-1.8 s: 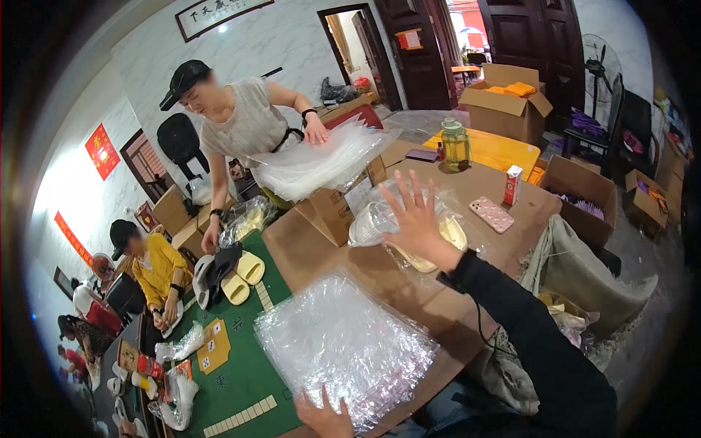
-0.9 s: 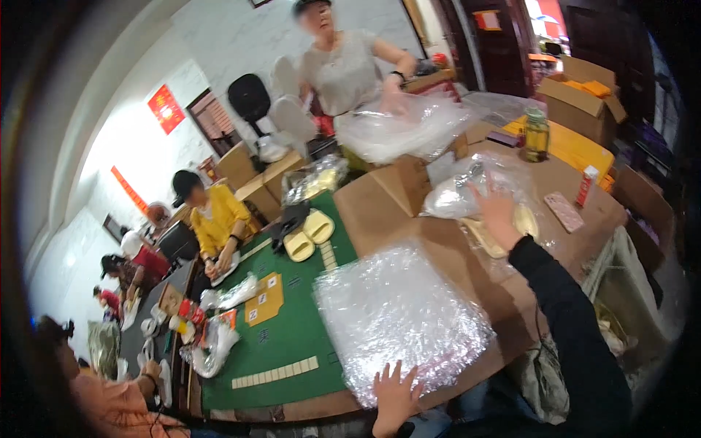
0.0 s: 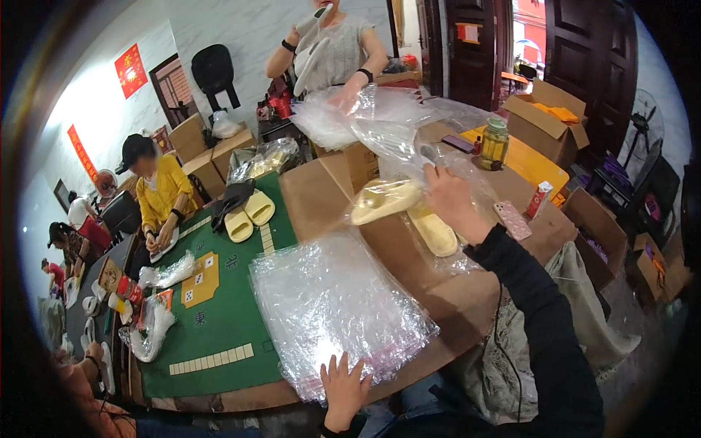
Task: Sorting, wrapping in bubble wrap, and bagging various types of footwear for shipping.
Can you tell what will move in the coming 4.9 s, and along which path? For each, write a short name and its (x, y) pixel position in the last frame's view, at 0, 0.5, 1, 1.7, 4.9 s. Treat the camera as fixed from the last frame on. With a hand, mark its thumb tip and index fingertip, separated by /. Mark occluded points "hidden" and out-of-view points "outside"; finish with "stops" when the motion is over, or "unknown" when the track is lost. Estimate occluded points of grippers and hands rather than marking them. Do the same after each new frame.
white slippers in clear plastic bag: (401, 148) (343, 287) (398, 276) (588, 307) hidden
yellow slippers in clear plastic bag: (386, 200) (346, 341) (347, 296) stops
left hand: (371, 378)/(362, 361) (367, 380)/(359, 364) (437, 399)/(438, 391) (499, 403)/(523, 381) (510, 369)/(505, 363)
right hand: (431, 185)/(429, 175) (377, 326)/(366, 310) (450, 246)/(451, 238) (628, 292)/(626, 296) (473, 303)/(456, 297)

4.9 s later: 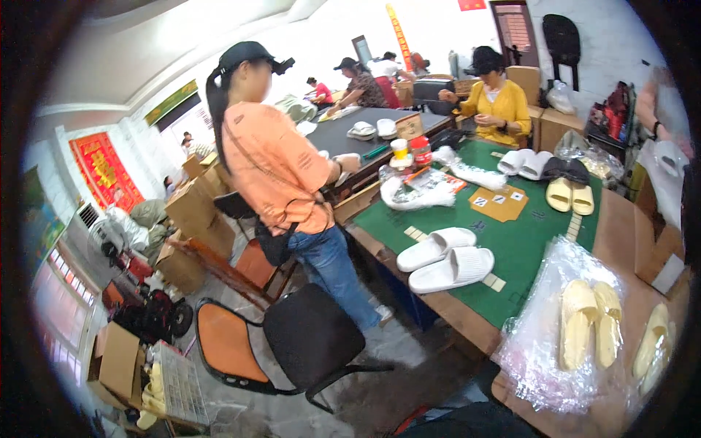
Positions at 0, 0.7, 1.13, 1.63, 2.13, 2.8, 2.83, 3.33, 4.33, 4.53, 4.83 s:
right hand: (603, 421)/(605, 405) (612, 364)/(625, 343) (609, 361)/(629, 344) (597, 363)/(621, 349) (617, 343)/(618, 345) (629, 370)/(637, 363) (632, 371)/(638, 365) unknown

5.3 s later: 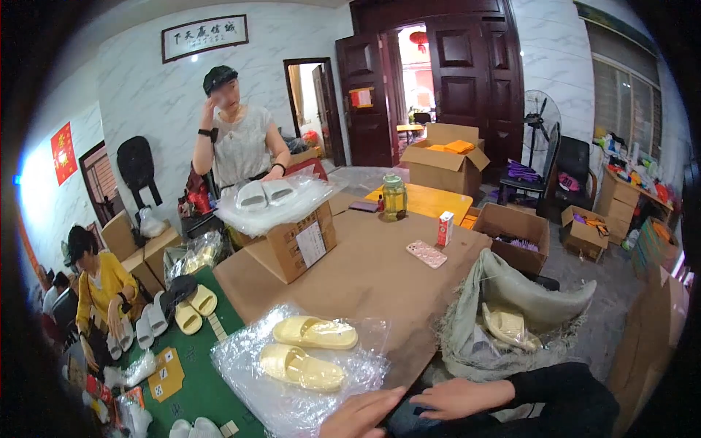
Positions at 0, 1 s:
right hand: (423, 413)/(412, 396) (462, 397)/(449, 374)

